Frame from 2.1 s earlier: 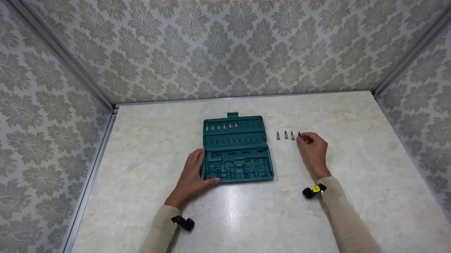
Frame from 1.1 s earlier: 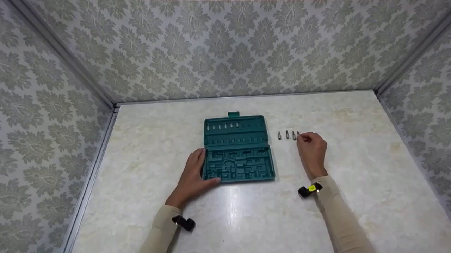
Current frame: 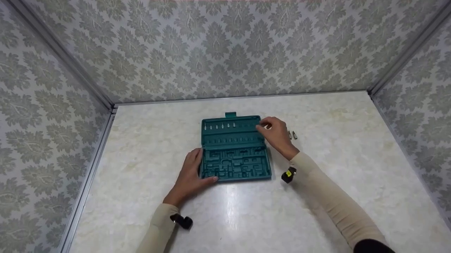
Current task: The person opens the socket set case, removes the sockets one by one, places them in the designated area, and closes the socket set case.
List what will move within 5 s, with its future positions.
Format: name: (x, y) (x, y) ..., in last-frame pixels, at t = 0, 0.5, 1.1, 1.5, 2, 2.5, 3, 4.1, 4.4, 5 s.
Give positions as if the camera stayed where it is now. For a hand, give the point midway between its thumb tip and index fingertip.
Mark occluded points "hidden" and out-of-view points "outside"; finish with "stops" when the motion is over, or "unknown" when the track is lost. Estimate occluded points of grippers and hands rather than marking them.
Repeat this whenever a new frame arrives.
small silver bit socket: (234, 125) (234, 125) (234, 125) (235, 124) (235, 125) (241, 115) (254, 123) (295, 129) (302, 131) (301, 134)
right hand: (253, 124) (236, 126) (229, 124) (229, 123) (231, 123) (236, 116) (249, 123) (289, 129) (296, 132) (297, 134)

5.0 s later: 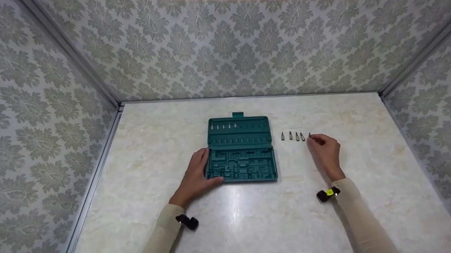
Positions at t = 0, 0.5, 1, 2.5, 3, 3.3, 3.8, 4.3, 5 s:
right hand: (304, 136) (303, 135) (298, 131) (238, 128) (232, 127) (231, 125) (231, 125) (232, 124) (238, 123)

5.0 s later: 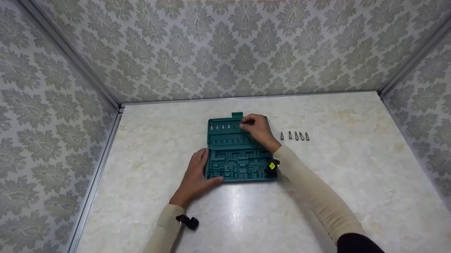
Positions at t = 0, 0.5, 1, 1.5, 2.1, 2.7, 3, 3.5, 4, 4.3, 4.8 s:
small silver bit socket: (242, 123) (254, 127) (276, 131) (300, 134) (313, 135) stops
right hand: (237, 123) (249, 127) (271, 131) (294, 135) (307, 135) (307, 135) (306, 134) (304, 131) (280, 128) (266, 127) (247, 126)

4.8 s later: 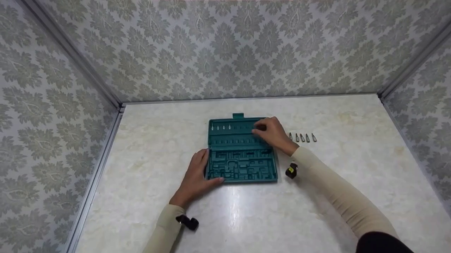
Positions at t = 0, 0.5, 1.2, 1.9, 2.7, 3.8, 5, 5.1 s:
small silver bit socket: (230, 127) (230, 127) (229, 127) (230, 126) (230, 125) (269, 123) (320, 131) (321, 132)
right hand: (248, 127) (233, 127) (225, 125) (226, 124) (225, 123) (264, 122) (313, 132) (315, 133)

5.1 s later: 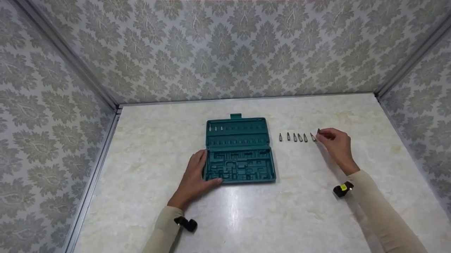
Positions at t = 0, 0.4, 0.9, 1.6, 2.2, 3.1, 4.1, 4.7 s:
right hand: (312, 132) (314, 135) (313, 136) (307, 130) (276, 130) (241, 127) (217, 127) (217, 126)

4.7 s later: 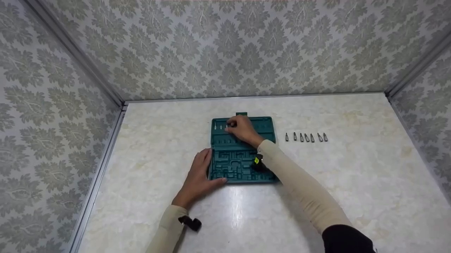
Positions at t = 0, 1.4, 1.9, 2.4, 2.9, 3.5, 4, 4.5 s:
small silver bit socket: (227, 126) (256, 120) (275, 126) (300, 129) (321, 131) (332, 136) stops
right hand: (222, 124) (251, 120) (271, 126) (294, 127) (315, 129) (326, 135) stops

